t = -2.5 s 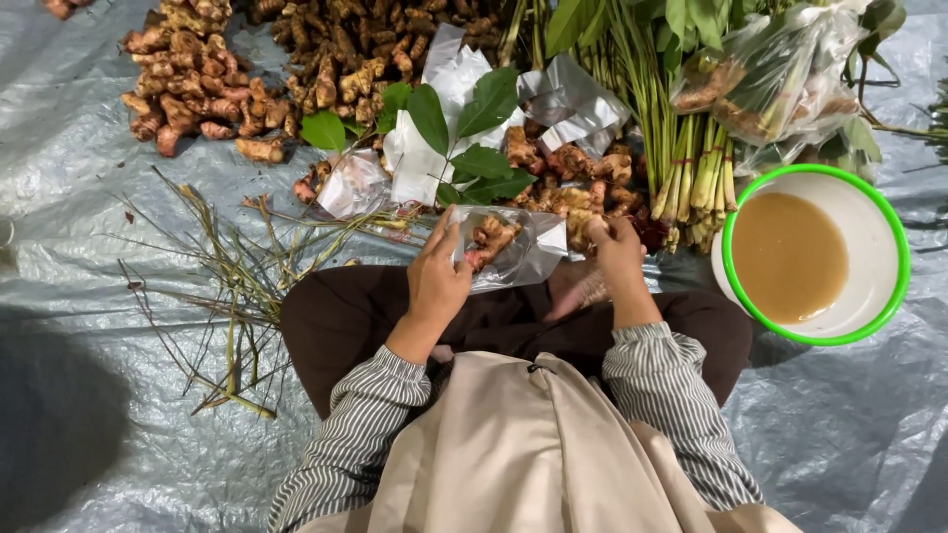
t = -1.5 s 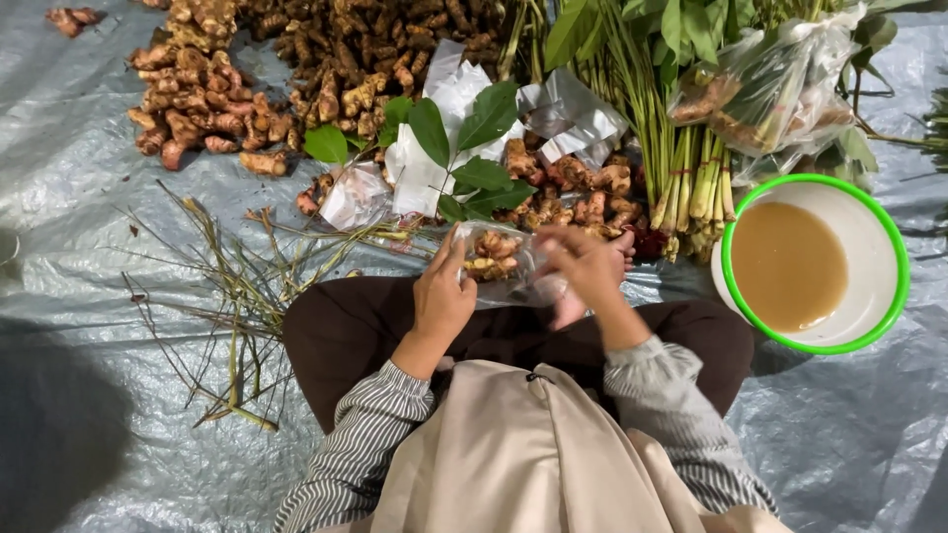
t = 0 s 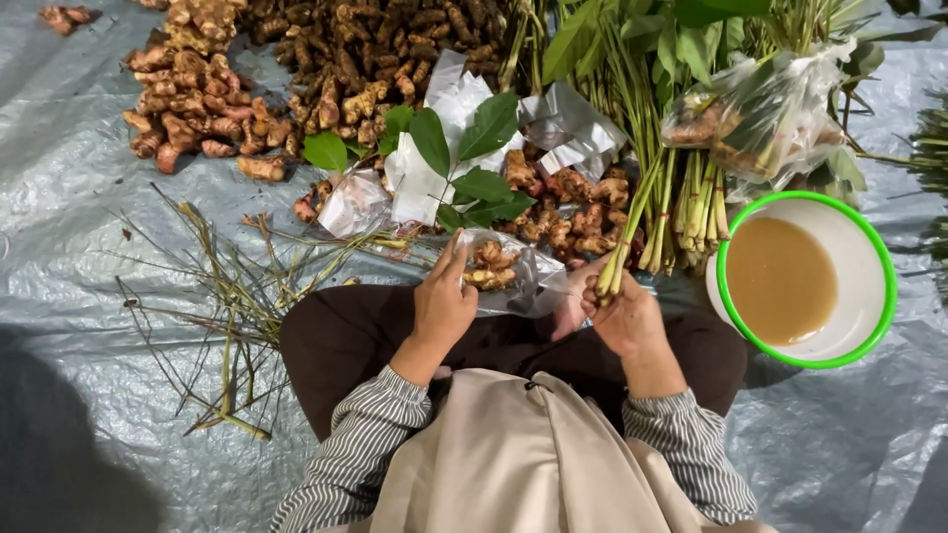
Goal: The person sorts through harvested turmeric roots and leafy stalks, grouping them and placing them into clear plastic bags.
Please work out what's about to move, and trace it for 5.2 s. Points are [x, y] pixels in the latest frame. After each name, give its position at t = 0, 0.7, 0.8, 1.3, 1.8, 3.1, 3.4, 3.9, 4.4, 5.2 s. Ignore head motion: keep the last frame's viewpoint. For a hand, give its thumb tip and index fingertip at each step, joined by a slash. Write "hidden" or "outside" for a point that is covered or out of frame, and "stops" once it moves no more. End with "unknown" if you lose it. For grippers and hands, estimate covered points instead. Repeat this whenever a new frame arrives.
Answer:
bunch of lemongrass stalks: [640, 200] [494, 186] [502, 180] [366, 273] [390, 252] [384, 269] [380, 265] [373, 253] [387, 270] [388, 247]
sprig of green leaves: [465, 151] [465, 151] [465, 151] [465, 151] [465, 151] [552, 115] [591, 145] [474, 263] [496, 252] [507, 244]
left hand: [463, 287]/[463, 242] [468, 286]/[461, 238] [466, 286]/[462, 239] [483, 283]/[474, 266] [472, 283]/[472, 281] [465, 270]/[471, 246] [470, 270]/[463, 239] [472, 273]/[464, 239] [478, 282]/[476, 265] [484, 262]/[462, 225]
right hand: [619, 274]/[602, 275] [519, 350]/[505, 305] [533, 331]/[514, 293] [498, 272]/[489, 256] [497, 276]/[485, 257] [552, 143]/[544, 138] [633, 155]/[635, 166] [500, 285]/[494, 271] [523, 252]/[521, 261] [507, 272]/[493, 257]

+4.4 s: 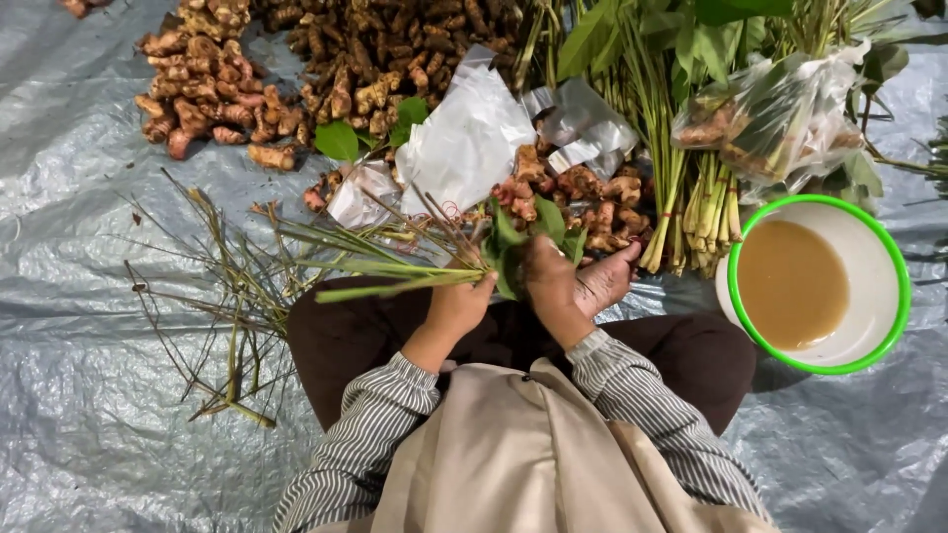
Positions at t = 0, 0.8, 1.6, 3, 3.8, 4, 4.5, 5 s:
clear plastic bag with roots: [511, 269] [518, 258] [514, 273] [504, 260] [528, 270] [529, 270] [532, 300] [538, 295]
bunch of lemongrass stalks: [403, 264] [404, 241] [401, 225] [456, 149] [441, 178] [461, 160] [460, 136] [451, 152]
sprig of green leaves: [511, 249] [524, 240] [533, 254] [523, 247] [538, 250] stops
left hand: [492, 278]/[490, 262] [500, 259]/[478, 221] [477, 259]/[463, 247] [456, 236]/[449, 231] [505, 228]/[506, 241] [511, 229]/[511, 235] [508, 236]/[523, 222] [528, 255]/[526, 234]
right hand: [537, 250]/[535, 259] [522, 269]/[508, 254] [577, 265]/[576, 267] [504, 226]/[522, 225] [568, 299]/[567, 265] [556, 278]/[571, 277] [567, 274]/[546, 228] [574, 249]/[579, 223]

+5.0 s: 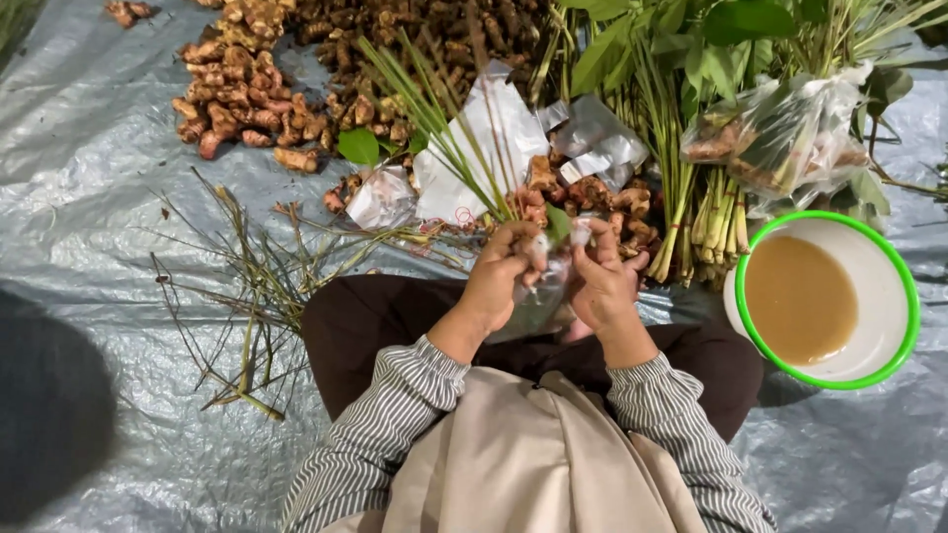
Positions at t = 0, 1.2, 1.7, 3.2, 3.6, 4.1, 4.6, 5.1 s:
clear plastic bag with roots: [544, 290] [540, 302] [541, 316] [535, 299] [533, 299] [541, 314] [540, 313] [533, 325]
bunch of lemongrass stalks: [462, 148] [442, 183] [446, 196] [441, 183] [438, 180] [428, 211] [426, 198] [421, 222]
left hand: [534, 251]/[533, 229] [530, 252]/[539, 263] [545, 281]/[541, 288] [513, 251]/[497, 259] [519, 250]/[511, 261] [542, 278]/[564, 263] [532, 275]/[543, 254] [541, 277]/[537, 221]
right hand: [579, 246]/[585, 221] [564, 255]/[563, 261] [553, 258]/[551, 257] [567, 260]/[562, 277] [565, 280]/[569, 282] [560, 273]/[562, 280] [569, 274]/[567, 285] [539, 286]/[540, 292]

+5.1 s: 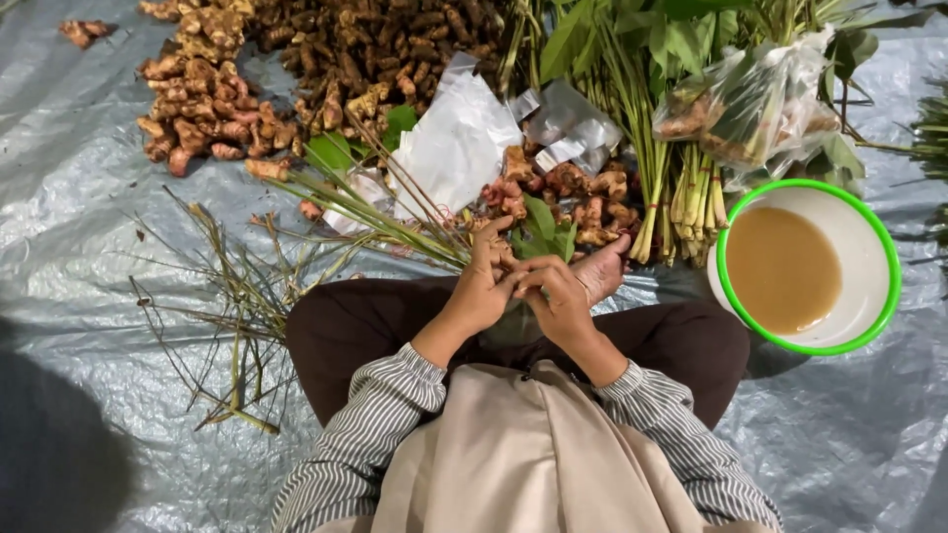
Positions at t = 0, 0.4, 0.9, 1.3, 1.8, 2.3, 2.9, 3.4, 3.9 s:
clear plastic bag with roots: [514, 320] [516, 317] [515, 318] [522, 314] [525, 313] [521, 309] [531, 322] [561, 303] [884, 135]
bunch of lemongrass stalks: [393, 225] [390, 227] [393, 223] [399, 226] [397, 221] [427, 215] [428, 202] [607, 127] outside
left hand: [519, 271]/[509, 216] [510, 287]/[514, 235] [512, 280]/[527, 249] [511, 294]/[518, 298] [521, 292]/[509, 300] [521, 312]/[465, 258] [525, 313]/[529, 300] [561, 273]/[553, 219] [449, 266]/[448, 244]
right hand: [518, 280]/[519, 287] [525, 274]/[542, 263] [520, 290]/[519, 282] [528, 294]/[525, 293] [531, 289]/[535, 291] [542, 290]/[543, 297] [519, 346]/[529, 270] [554, 322]/[566, 287] [866, 144]/[924, 128]

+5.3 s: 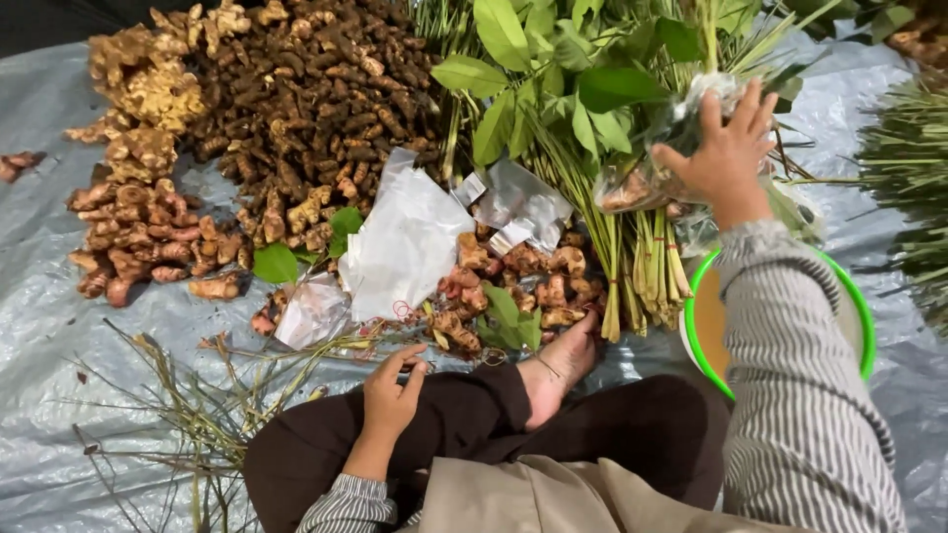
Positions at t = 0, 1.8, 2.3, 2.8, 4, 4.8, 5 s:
clear plastic bag with roots: [718, 126] [723, 146] stops
bunch of lemongrass stalks: [748, 52] [723, 106] [723, 106] [723, 106] [723, 106] hidden hidden
empty clear plastic bag: hidden hidden [393, 250] [393, 250] [460, 362] [459, 439] [467, 420]
left hand: [424, 367]/[422, 347] [422, 368]/[422, 350] [418, 365]/[425, 351] [419, 365]/[427, 353] [500, 415]/[481, 416] [451, 418]/[439, 363] [439, 421]/[436, 378]
right hand: [656, 144]/[707, 88] [932, 475]/[853, 358] unknown

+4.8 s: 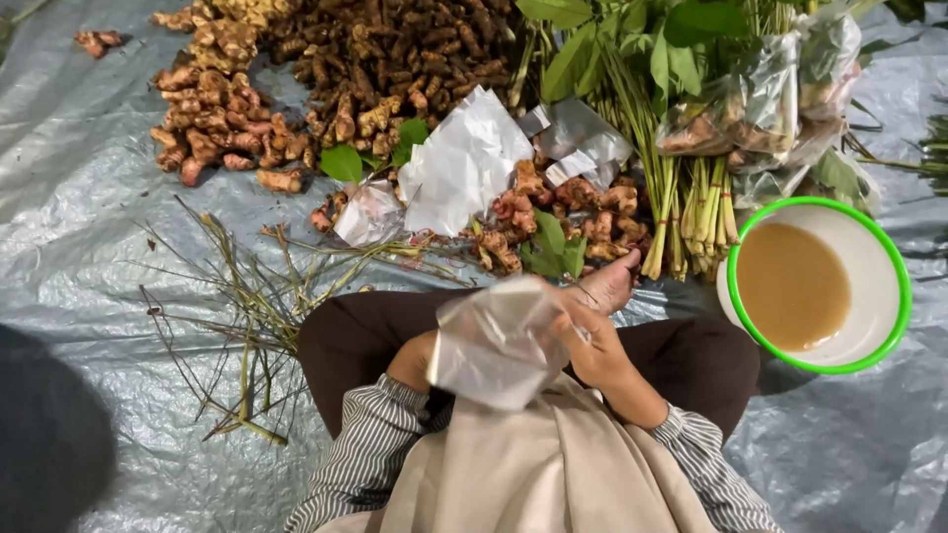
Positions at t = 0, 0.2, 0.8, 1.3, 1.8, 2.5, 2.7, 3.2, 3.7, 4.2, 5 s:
empty clear plastic bag: [501, 341] [508, 328] [510, 329] [508, 312] [534, 310] [507, 310] [519, 314] [522, 317] [545, 297] [485, 297] [445, 240]
leafy green branch: [714, 21] [714, 21] [714, 21] [714, 21] [714, 21] [714, 21] [714, 21] [714, 21] [714, 21] [714, 21] outside
left hand: [485, 335]/[479, 285] [472, 338]/[473, 301] [528, 355]/[515, 347] [522, 331]/[519, 330] [471, 327]/[463, 331] [514, 331]/[512, 330] [527, 355]/[520, 354] [515, 341]/[516, 335] [518, 351]/[515, 317] [438, 290]/[450, 279] [404, 272]/[407, 244]
right hand: [558, 318]/[539, 282] [547, 308]/[546, 276] [555, 300]/[559, 284] [500, 354]/[516, 338] [590, 292]/[596, 295] [539, 335]/[522, 303] [535, 349]/[548, 281] [525, 357]/[527, 342] [513, 342]/[545, 315] [526, 345]/[509, 324] outside

